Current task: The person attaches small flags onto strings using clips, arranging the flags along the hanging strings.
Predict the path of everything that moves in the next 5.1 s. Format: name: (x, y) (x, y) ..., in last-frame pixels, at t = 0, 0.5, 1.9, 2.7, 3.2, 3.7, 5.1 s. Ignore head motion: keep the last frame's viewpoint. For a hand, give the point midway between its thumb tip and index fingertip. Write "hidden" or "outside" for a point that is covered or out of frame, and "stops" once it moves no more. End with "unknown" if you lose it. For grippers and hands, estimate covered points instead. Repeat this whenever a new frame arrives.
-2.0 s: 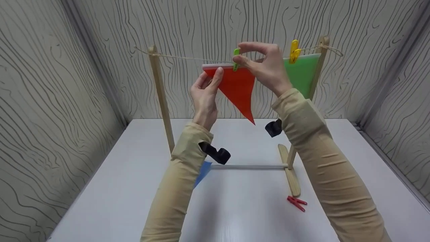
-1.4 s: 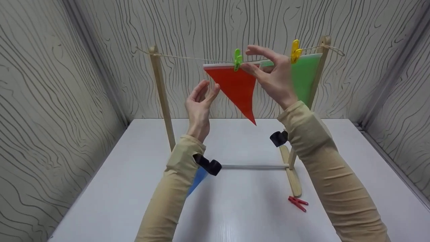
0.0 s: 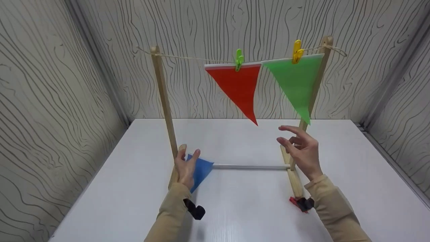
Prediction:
red clothespin: (296, 203) (296, 203) (296, 203) (297, 202) (297, 201) (296, 198) (291, 184)
left hand: (197, 156) (197, 167) (200, 171) (202, 172) (202, 172) (202, 170) (201, 162)
right hand: (285, 140) (293, 159) (308, 201) (308, 211) (307, 211) (305, 208) (299, 191)

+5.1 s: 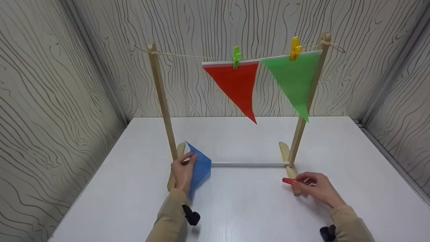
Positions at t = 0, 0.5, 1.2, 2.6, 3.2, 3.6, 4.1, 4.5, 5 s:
blue triangular flag: (199, 167) (199, 160) (197, 157) (196, 141) (194, 130) (191, 123) (189, 111) (185, 101) (182, 94)
red clothespin: (290, 182) (289, 174) (285, 170) (279, 141) (274, 124) (267, 111) (260, 94) (251, 80) (242, 68)
left hand: (200, 161) (200, 157) (195, 150) (191, 131) (186, 121) (181, 113) (177, 103) (173, 93) (170, 85)
right hand: (298, 188) (298, 179) (296, 172) (293, 145) (290, 128) (283, 115) (275, 98) (267, 83) (259, 71)

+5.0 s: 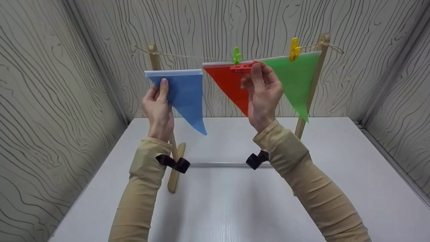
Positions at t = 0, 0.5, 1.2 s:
blue triangular flag: (183, 94) (181, 89) (180, 84)
red clothespin: (242, 69) (228, 57) (205, 51)
left hand: (170, 85) (167, 80) (166, 75)
right hand: (258, 71) (245, 58) (218, 49)

